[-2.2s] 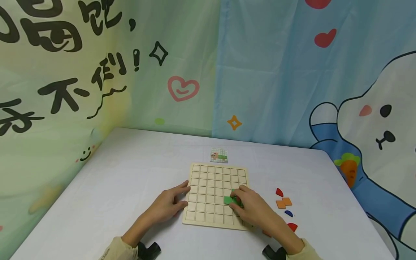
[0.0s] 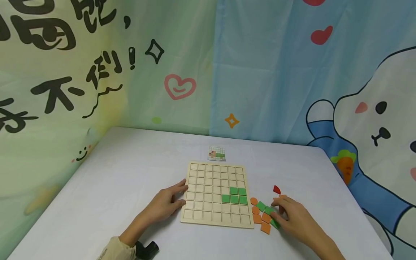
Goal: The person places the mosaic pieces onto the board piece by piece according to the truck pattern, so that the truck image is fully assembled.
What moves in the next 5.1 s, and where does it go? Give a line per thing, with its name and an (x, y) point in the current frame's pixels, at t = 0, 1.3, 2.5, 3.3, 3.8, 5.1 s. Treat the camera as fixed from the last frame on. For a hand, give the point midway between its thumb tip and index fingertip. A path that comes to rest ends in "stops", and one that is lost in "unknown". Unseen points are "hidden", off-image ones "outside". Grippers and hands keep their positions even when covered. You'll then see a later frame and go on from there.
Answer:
green square tile: (275, 223) (276, 222) (251, 199) (233, 191) (229, 189) (226, 190)
right hand: (272, 209) (279, 224) (256, 199) (238, 190) (233, 188) (230, 189)

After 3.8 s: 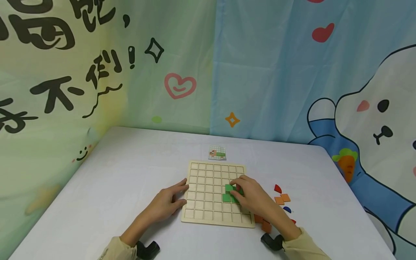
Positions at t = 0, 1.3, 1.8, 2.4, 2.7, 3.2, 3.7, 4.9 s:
right hand: (234, 187) (231, 189) (233, 189) (250, 193) (259, 197) (265, 204) (266, 204) (264, 199)

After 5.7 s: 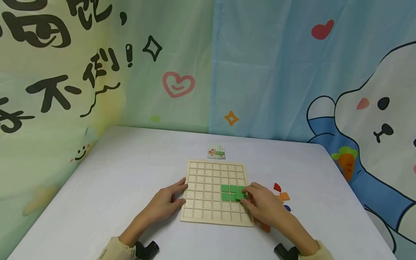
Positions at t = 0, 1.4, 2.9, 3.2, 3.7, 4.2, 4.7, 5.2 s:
green square tile: (239, 196) (220, 195) stops
right hand: (245, 196) (226, 194) (224, 195) (224, 195) (232, 195) (255, 199) (270, 206) (274, 208)

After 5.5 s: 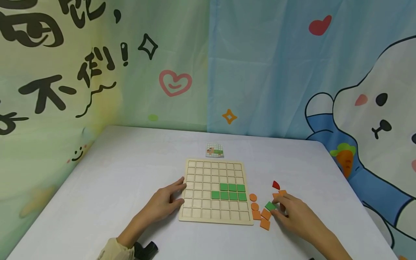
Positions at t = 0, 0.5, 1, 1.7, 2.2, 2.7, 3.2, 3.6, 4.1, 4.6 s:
green square tile: (270, 207) (270, 206) (271, 205) (255, 194) (243, 192) (235, 190) (228, 188) (223, 187) (219, 187) (216, 186)
right hand: (274, 208) (275, 208) (276, 207) (261, 195) (249, 192) (241, 189) (234, 188) (229, 187) (226, 187) (223, 186)

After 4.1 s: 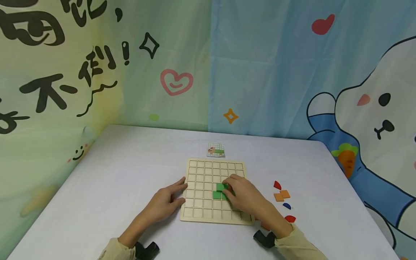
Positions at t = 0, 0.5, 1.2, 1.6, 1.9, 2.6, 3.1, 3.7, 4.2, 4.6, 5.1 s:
right hand: (227, 187) (224, 186) (224, 185) (225, 185) (234, 186) (256, 191) (271, 195) (280, 197) stops

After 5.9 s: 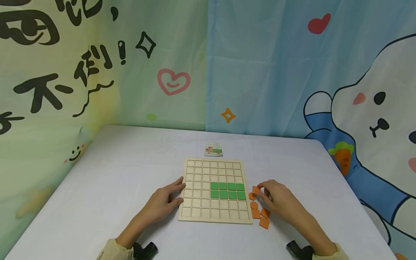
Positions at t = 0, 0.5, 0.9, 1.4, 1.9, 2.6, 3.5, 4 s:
orange square tile: (256, 191) (245, 193) (235, 194) (225, 194) (216, 193) (207, 194) stops
right hand: (260, 190) (249, 193) (240, 193) (231, 194) (222, 193) (214, 192) (212, 192) (217, 191)

